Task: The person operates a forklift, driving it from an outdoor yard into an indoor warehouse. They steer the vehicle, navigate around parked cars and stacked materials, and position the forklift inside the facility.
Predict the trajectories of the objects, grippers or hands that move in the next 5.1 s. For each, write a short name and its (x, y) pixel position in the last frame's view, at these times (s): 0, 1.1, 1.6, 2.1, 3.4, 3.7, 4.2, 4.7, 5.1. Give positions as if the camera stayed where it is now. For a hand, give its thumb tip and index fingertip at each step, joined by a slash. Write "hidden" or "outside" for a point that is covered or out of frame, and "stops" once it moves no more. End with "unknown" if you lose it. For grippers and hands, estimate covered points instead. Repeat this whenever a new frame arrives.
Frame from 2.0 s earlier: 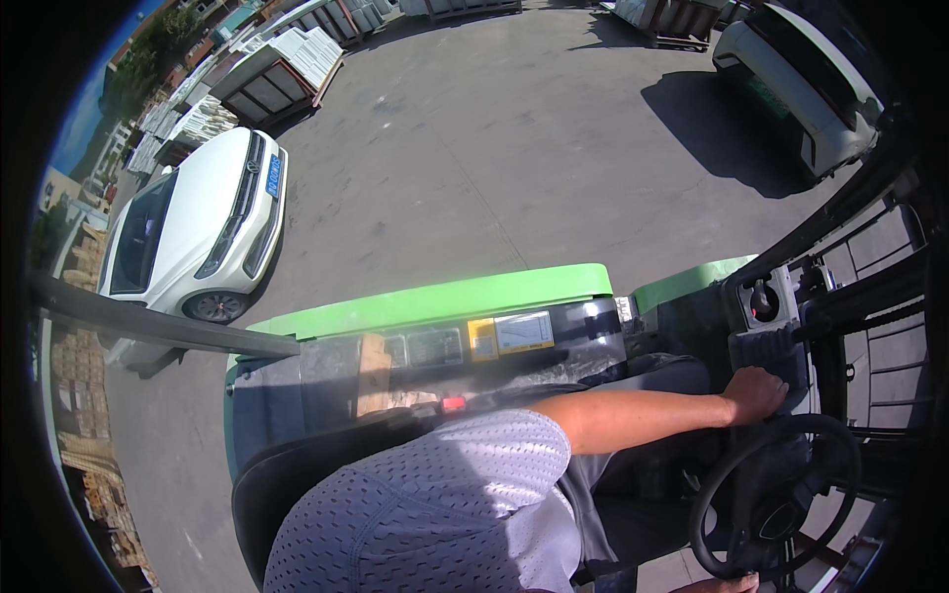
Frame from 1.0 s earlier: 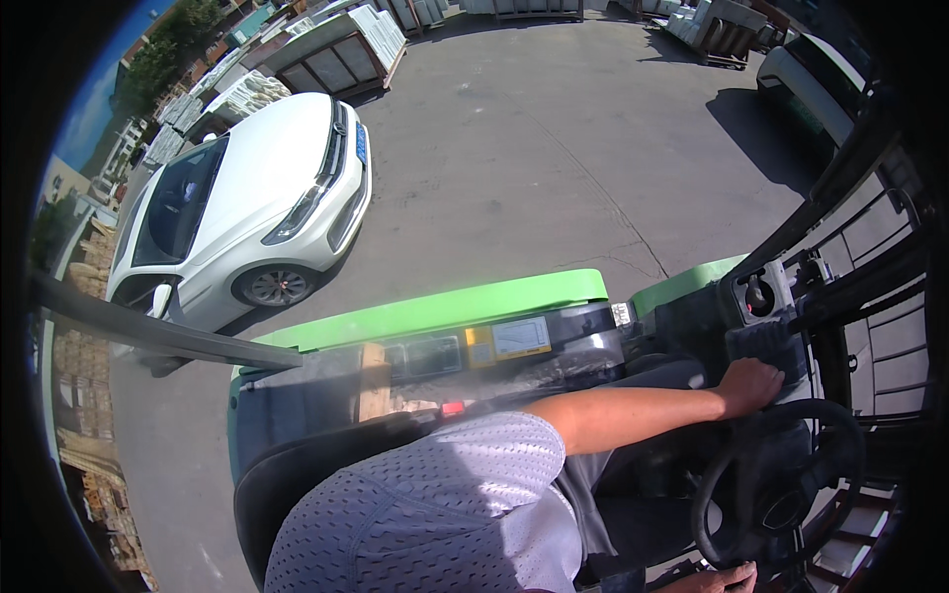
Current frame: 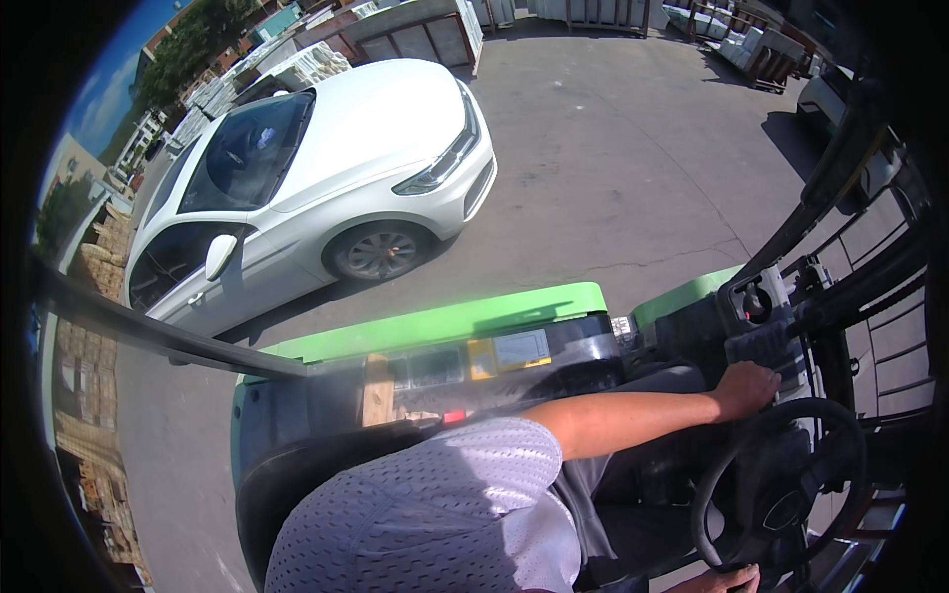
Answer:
black steering wheel: (780, 486) (791, 480) (794, 482) (801, 485) (790, 491) (772, 516) (753, 524) (766, 523) (780, 520)
green forklift: (670, 424) (688, 422) (696, 423) (712, 428) (681, 426) (655, 448) (632, 455) (649, 453) (666, 454)
left hand: (773, 385)/(764, 386) (784, 374)/(770, 381) (783, 381)/(776, 382) (794, 385)/(787, 386) (785, 382)/(772, 387) (771, 396)/(754, 407) (755, 401)/(744, 404) (761, 402)/(755, 398) (774, 396)/(763, 399)
right hand: (763, 558)/(756, 556) (776, 555)/(772, 553) (776, 559)/(775, 559) (809, 559)/(807, 562) (873, 506)/(875, 506) (869, 462)/(875, 457) (749, 441)/(756, 439) (704, 499)/(711, 497) (716, 496)/(723, 494)

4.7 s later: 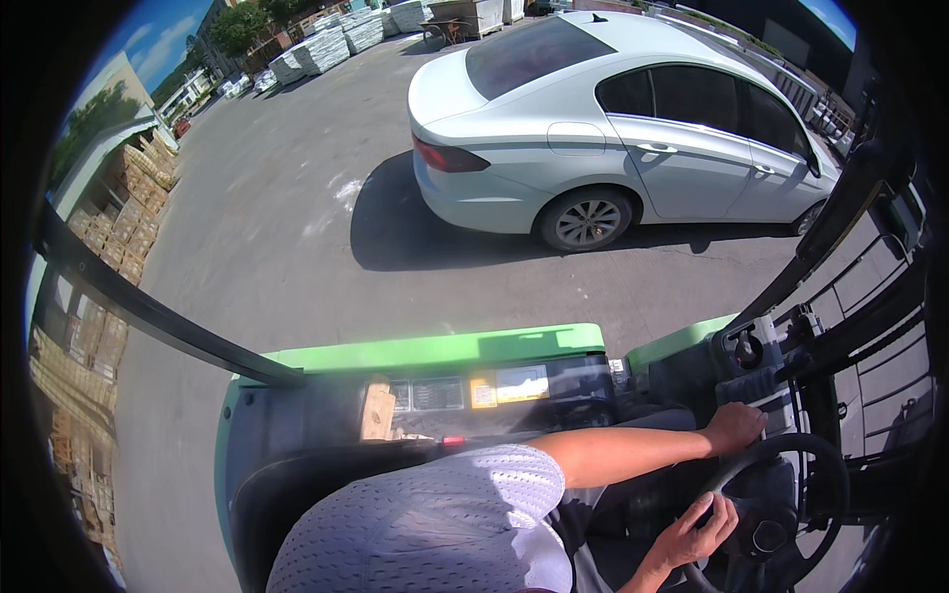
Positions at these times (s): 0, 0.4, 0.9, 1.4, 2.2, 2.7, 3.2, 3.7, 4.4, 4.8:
black steering wheel: (765, 519) (777, 517) (794, 522) (825, 500) (847, 507) (852, 519) (850, 520) hidden hidden hidden
green forklift: (667, 460) (681, 460) (709, 470) (750, 456) (795, 471) (813, 492) (813, 490) (841, 560) hidden hidden
left hand: (759, 427)/(753, 425) (771, 423)/(761, 426) (780, 424)/(771, 426) (797, 415)/(792, 412) (820, 418)/(809, 422) (833, 427)/(818, 434) (835, 431)/(821, 435) (857, 480)/(845, 484) unknown
right hand: (712, 499)/(718, 497) (723, 497)/(728, 495) (738, 500)/(743, 499) (770, 489)/(776, 486) (804, 484)/(812, 481) (891, 448)/(892, 448) (905, 465)/(903, 466) (825, 572)/(831, 573) unknown

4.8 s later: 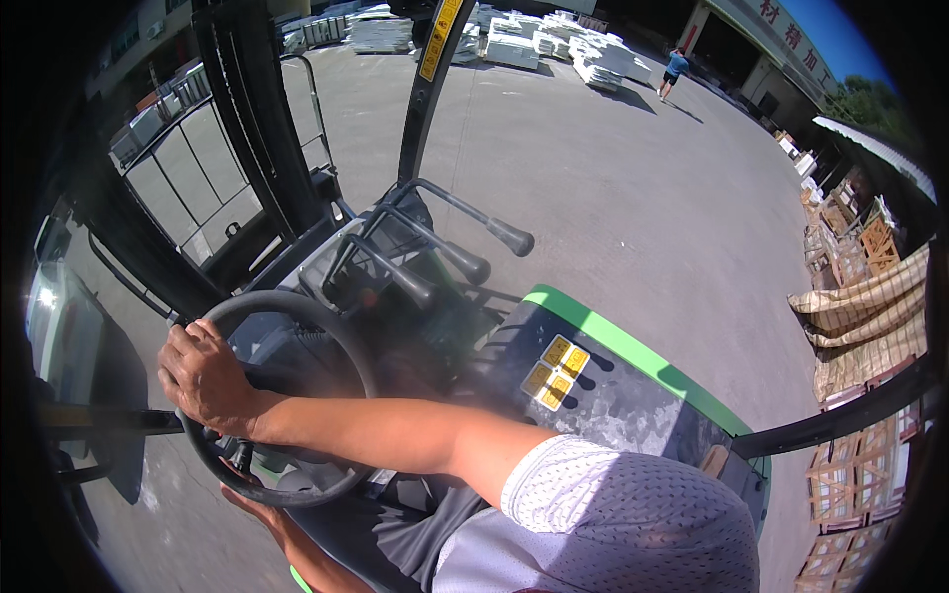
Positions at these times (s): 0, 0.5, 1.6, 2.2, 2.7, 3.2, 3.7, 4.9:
black steering wheel: (279, 397) outside outside outside outside outside outside outside
green forklift: (371, 400) (623, 579) outside outside outside outside outside outside
left hand: (222, 460)/(240, 465) outside outside outside outside outside outside outside
right hand: (166, 374)/(168, 357) outside outside outside outside unknown

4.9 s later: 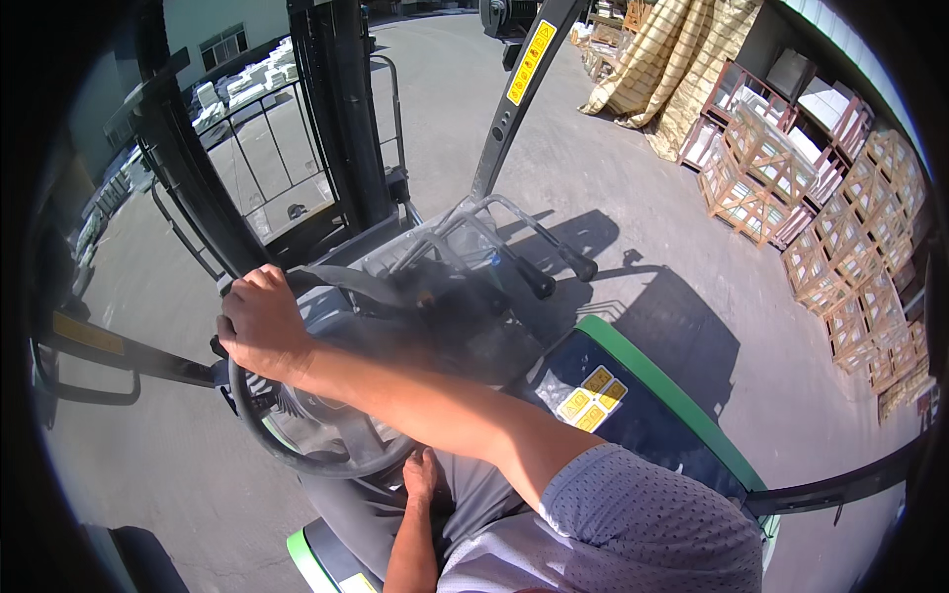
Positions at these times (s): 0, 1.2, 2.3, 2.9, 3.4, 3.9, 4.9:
black steering wheel: (326, 371) (369, 328) (324, 316) (280, 336) (267, 318) (276, 186) (307, 98)
green forklift: (415, 385) (366, 391) (326, 375) (337, 369) (322, 343) (302, 205) (289, 121)
left hand: (426, 447)/(426, 448) (456, 428)/(453, 434) (408, 479)/(407, 448) (332, 487)/(334, 484) (358, 401)/(360, 390) (355, 325)/(355, 330) (375, 226)/(376, 230)
right hand: (227, 324)/(236, 324) (457, 319)/(458, 322) (238, 258)/(245, 261) (216, 428)/(221, 422) (288, 392)/(294, 386) (297, 142)/(300, 140) (274, 112)/(276, 107)

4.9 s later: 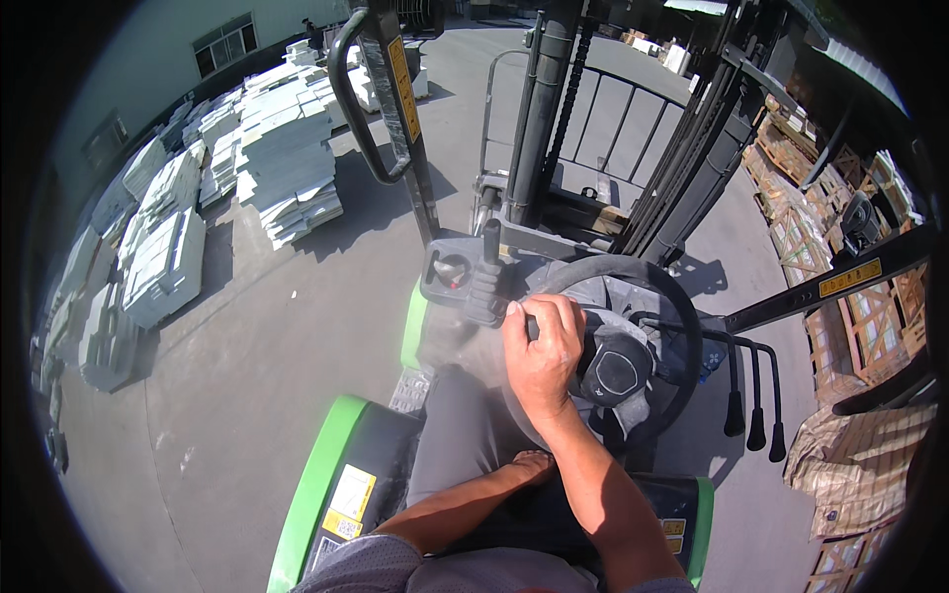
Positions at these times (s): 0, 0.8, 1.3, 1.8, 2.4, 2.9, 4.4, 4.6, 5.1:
black steering wheel: (605, 356) (626, 179) (618, 127) (610, 99) (601, 79) (598, 69) (549, 32) (544, 30) (541, 23)
green forklift: (541, 393) (585, 207) (587, 144) (585, 112) (581, 89) (579, 81) (551, 36) (547, 32) (544, 26)
left hand: (556, 469)/(554, 462) (603, 337)/(600, 340) (612, 276)/(610, 280) (602, 240)/(600, 245) (602, 186)/(600, 193) (601, 163)/(600, 166) (550, 92)/(551, 91) (543, 90)/(544, 91) (539, 86)/(540, 88)
right hand: (514, 312)/(524, 310) (574, 185)/(579, 182) (578, 133)/(582, 129) (574, 100)/(577, 97) (575, 73)/(578, 71) (578, 57)/(579, 55) (535, 21)/(538, 21) (530, 19)/(532, 18) (528, 13)/(530, 13)

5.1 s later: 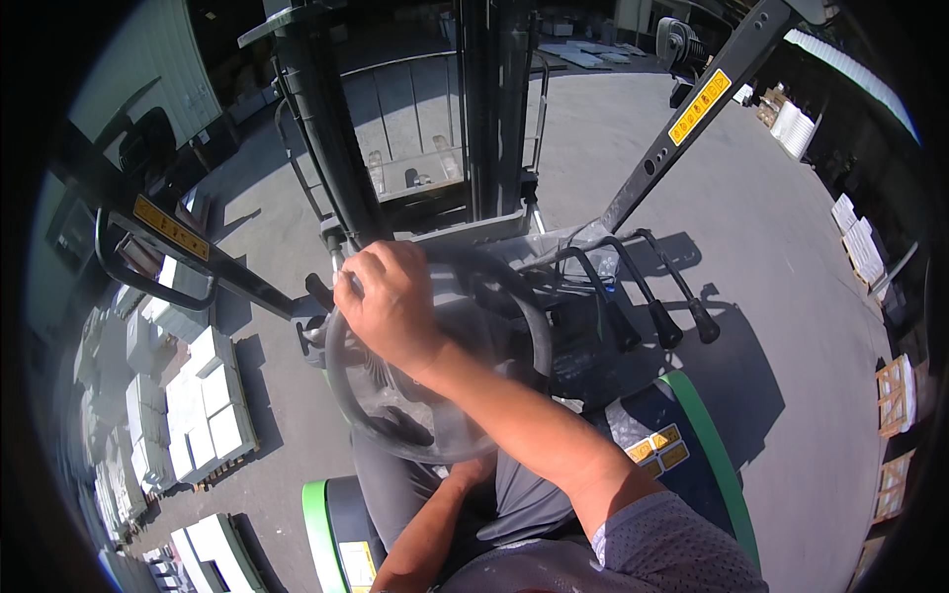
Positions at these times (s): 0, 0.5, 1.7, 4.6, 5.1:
black steering wheel: (439, 353) (495, 370) (379, 409) (256, 390) (256, 390)
green forklift: (467, 385) (618, 424) (364, 492) (218, 432) (213, 423)
black-knobbed hydraulic lever: (623, 328) (623, 328) (623, 328) (245, 327) (233, 314)
left hand: (491, 445)/(494, 431) (548, 469)/(538, 466) (448, 500)/(446, 495) unknown
right hand: (342, 269)/(350, 270) (576, 269)/(589, 266) (402, 414)/(411, 415) (241, 316)/(241, 309) (230, 304)/(229, 294)

